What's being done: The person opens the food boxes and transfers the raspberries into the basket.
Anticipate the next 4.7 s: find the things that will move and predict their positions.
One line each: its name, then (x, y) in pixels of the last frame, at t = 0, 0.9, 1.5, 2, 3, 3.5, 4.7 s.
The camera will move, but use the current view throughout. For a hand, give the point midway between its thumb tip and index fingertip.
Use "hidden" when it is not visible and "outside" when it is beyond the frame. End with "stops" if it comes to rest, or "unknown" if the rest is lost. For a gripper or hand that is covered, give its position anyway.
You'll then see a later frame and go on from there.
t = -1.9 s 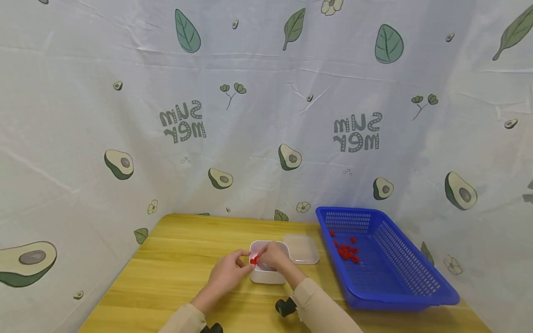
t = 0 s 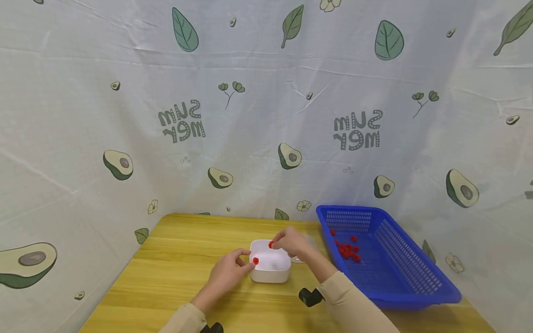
red raspberry: (272, 245) (303, 229) (327, 226) (341, 230) hidden hidden hidden
right hand: (281, 249) (314, 233) (339, 230) (354, 234) (361, 239) (342, 230) (296, 237)

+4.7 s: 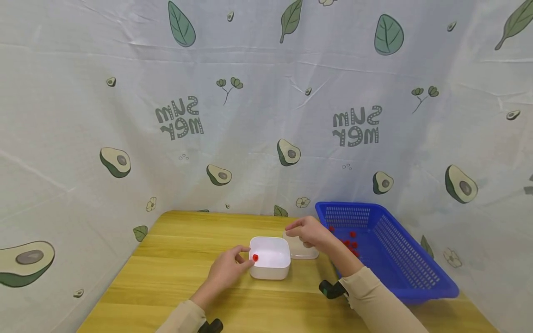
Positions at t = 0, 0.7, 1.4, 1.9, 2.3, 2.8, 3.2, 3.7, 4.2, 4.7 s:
red raspberry: (256, 257) (256, 257) (256, 257) (256, 257) (256, 257) (255, 257) (256, 258) (255, 256) (257, 250) (264, 243)
right hand: (295, 234) (278, 246) (268, 252) (265, 255) (265, 259) (265, 261) (264, 261) (265, 260) (266, 254) (273, 246)

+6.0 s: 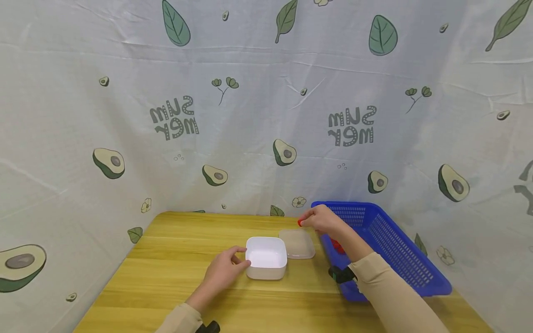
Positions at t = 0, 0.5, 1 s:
red raspberry: (300, 223) (323, 221) hidden
right hand: (310, 225) (333, 224) unknown

